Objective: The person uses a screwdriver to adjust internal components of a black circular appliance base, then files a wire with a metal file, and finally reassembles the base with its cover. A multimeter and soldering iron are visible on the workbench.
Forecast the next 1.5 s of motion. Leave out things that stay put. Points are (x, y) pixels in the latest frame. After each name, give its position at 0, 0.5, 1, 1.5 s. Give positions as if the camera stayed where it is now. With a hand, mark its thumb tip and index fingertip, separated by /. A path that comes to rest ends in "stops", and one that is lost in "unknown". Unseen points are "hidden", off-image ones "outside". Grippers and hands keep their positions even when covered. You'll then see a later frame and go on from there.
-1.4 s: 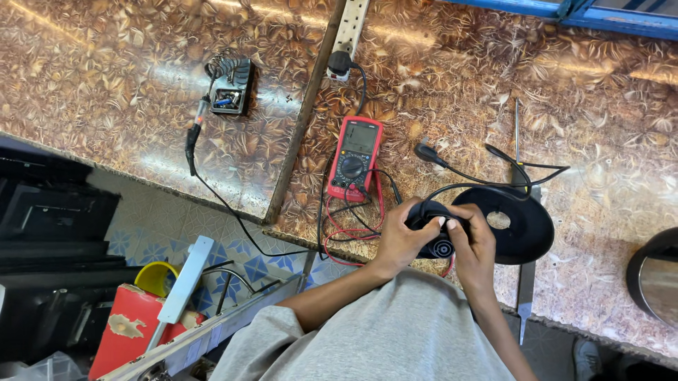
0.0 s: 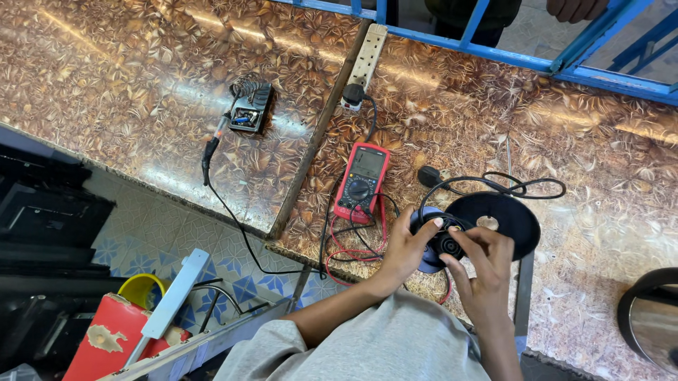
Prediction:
black round appliance base with power cord: (438, 241) (441, 239) (454, 232) (444, 230)
left hand: (439, 219)/(435, 220) (454, 221)/(453, 202) (447, 219)/(457, 199) (441, 213)/(450, 194)
right hand: (449, 253)/(455, 228) (455, 260)/(454, 229) (464, 248)/(471, 222) (454, 242)/(461, 217)

